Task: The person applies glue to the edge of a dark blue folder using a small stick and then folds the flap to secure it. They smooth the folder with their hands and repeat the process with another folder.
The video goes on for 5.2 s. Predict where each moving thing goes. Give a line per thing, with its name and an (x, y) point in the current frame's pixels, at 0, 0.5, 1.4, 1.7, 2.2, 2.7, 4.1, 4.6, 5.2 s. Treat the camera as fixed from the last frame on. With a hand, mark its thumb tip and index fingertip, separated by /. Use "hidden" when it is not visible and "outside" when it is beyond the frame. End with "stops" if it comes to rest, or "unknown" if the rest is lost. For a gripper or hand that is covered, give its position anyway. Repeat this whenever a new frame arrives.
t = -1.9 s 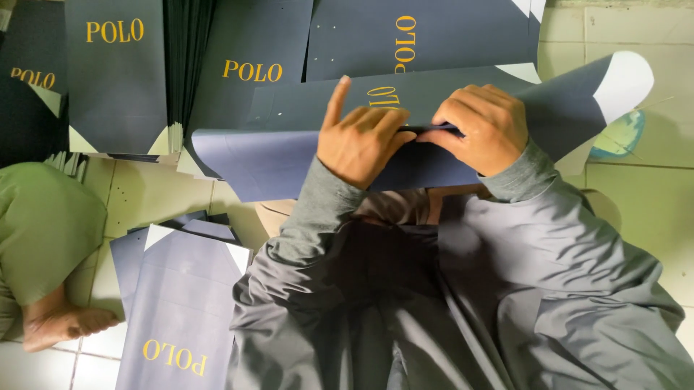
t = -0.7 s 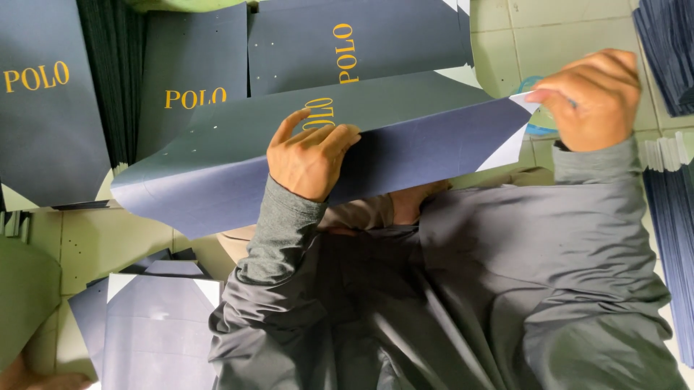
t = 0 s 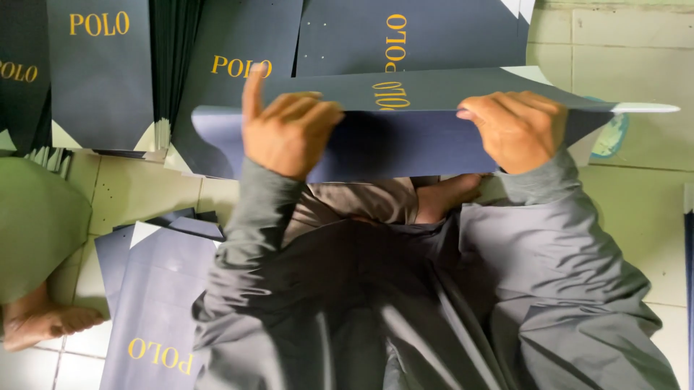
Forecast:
dark blue POLO paper folder: (407, 117) (392, 121) (418, 65) (422, 66) (415, 86) (412, 110) (410, 134) (407, 140) (407, 141)
left hand: (327, 100)/(334, 119) (226, 119)/(230, 125) (342, 135)/(330, 100) (397, 118)/(375, 77) (397, 141)/(382, 116) (409, 130)/(392, 107) (379, 85)/(375, 63) (351, 80)/(347, 59) (374, 83)/(367, 60)
right hand: (465, 98)/(465, 112) (492, 84)/(479, 103) unknown

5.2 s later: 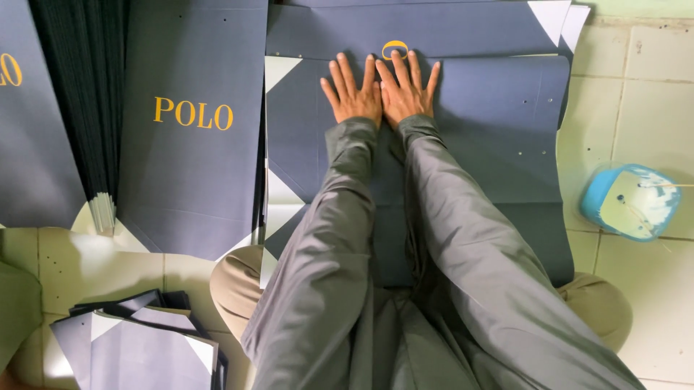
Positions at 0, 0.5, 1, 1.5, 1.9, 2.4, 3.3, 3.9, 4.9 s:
dark blue POLO paper folder: (414, 160) (409, 158) (405, 156) (413, 154) (414, 154) (405, 156) (399, 153) (398, 155) (408, 113)
left hand: (374, 83)/(365, 55) (378, 81)/(369, 52) (376, 80)/(369, 50) (377, 78)/(367, 49) (332, 77)/(317, 49) (306, 78)/(291, 52) (305, 80)/(301, 54) (310, 81)/(300, 53) (293, 157)/(278, 144)
right hand: (382, 85)/(377, 63) (418, 78)/(417, 56) (527, 68)/(546, 43) (406, 74)/(424, 42) (385, 76)/(392, 48) (437, 73)/(465, 45) (342, 92)/(340, 65) (440, 169)/(453, 138) (521, 149)/(555, 138)

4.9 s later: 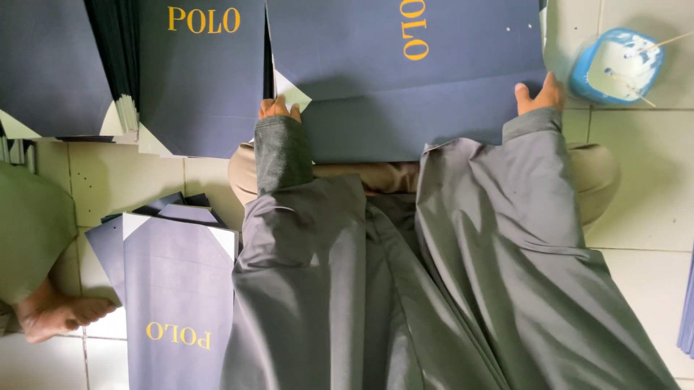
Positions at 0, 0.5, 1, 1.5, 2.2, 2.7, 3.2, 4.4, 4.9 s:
dark blue POLO paper folder: (407, 54) (409, 40) (410, 43) (417, 33) (406, 35) (408, 33) (408, 29) (404, 37) (403, 39)
left hand: (298, 108)/(283, 96) (282, 101)/(271, 77) (264, 88)/(257, 78) (269, 81)/(253, 47) (326, 127)/(299, 112) (400, 121)/(385, 99) (348, 106)/(365, 73) (328, 100)/(353, 74) (322, 110)/(354, 74)
right hand: (519, 84)/(552, 70) (555, 38)/(562, 29) (555, 52)/(563, 47) (581, 44)/(592, 36) (425, 47)/(396, 45) (453, 82)/(396, 72) (414, 95)/(390, 83) (400, 87)/(389, 84) (401, 88)/(389, 85)

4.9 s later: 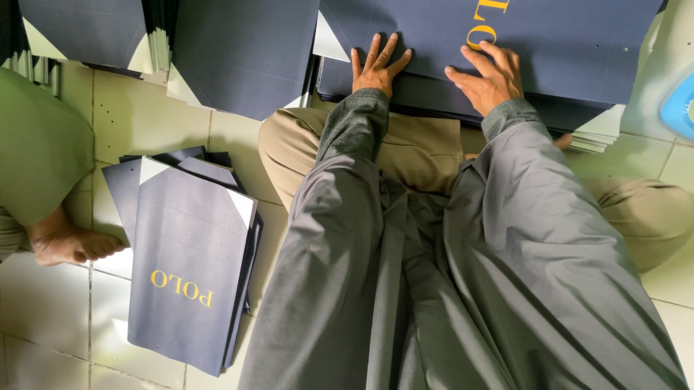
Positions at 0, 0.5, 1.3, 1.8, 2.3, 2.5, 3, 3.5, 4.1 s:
dark blue POLO paper folder: (477, 22) (479, 25) (483, 13) (481, 14) (485, 6) (484, 0) (482, 5) (485, 0) (477, 12)
left hand: (367, 84)/(411, 51) (372, 85)/(411, 53) (469, 77)/(465, 38) (480, 82)/(474, 44) (481, 83)/(475, 45) (479, 82)/(473, 44) (477, 83)/(470, 45) (473, 80)/(467, 43) (414, 48)/(400, 14)
right hand: (459, 78)/(448, 71) (509, 90)/(496, 79) (515, 88)/(499, 80) (511, 94)/(508, 67) (563, 102)/(576, 70) (529, 96)/(552, 59) (554, 87)/(584, 52) (480, 72)/(492, 35) (469, 70)/(474, 37)

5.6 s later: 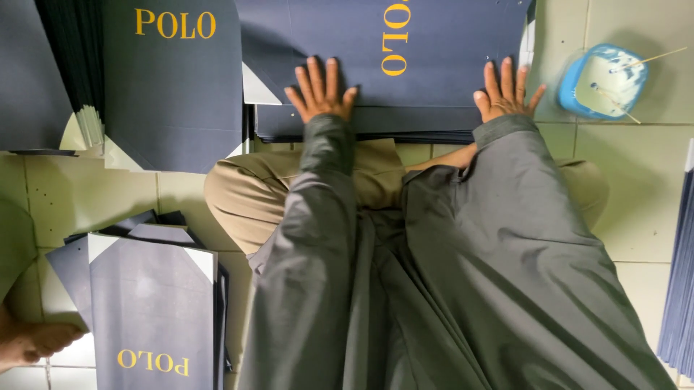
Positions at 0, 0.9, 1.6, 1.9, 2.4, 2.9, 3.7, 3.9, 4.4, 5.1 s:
dark blue POLO paper folder: (385, 35) (390, 50) (398, 49) (391, 51) (388, 54) (387, 47) (393, 42) (392, 44) (390, 49) (400, 36)
left hand: (357, 90)/(332, 59) (374, 103)/(352, 76) (260, 99)/(255, 95) (262, 102)/(256, 94) (261, 105)/(257, 95) (259, 104)/(256, 95) (263, 101)/(261, 94) (261, 101)/(260, 93) (395, 101)/(392, 62) (416, 100)/(405, 65)
right hand: (476, 90)/(486, 63) (396, 108)/(404, 75) (402, 108)/(406, 77) (328, 111)/(310, 97) (310, 112)/(283, 92) (299, 112)/(275, 85) (398, 107)/(387, 84) (464, 105)/(452, 85) (482, 116)/(461, 93) (477, 88)/(486, 59)

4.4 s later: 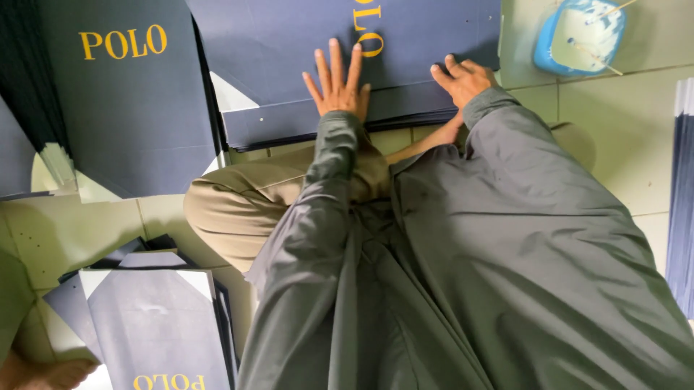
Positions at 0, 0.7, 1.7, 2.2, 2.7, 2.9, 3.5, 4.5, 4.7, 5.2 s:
dark blue POLO paper folder: (352, 32) (359, 18) (348, 9) outside (295, 42) (296, 55) (330, 78) (330, 47) (340, 37) (339, 44)
left hand: (365, 88)/(354, 47) (387, 83)/(370, 48) (355, 92)/(355, 54) (341, 114)/(349, 101) (310, 118)/(304, 108) (250, 155)/(280, 144) (298, 130)/(298, 129) (289, 102)/(281, 103) (291, 99)/(288, 99) (225, 109)/(224, 109)
right hand: (460, 89)/(434, 68) (448, 61)/(453, 28) (399, 79)/(382, 53) outside outside outside (308, 50)/(309, 47) (322, 124)/(302, 101) (327, 119)/(306, 95) (304, 120)/(284, 94)

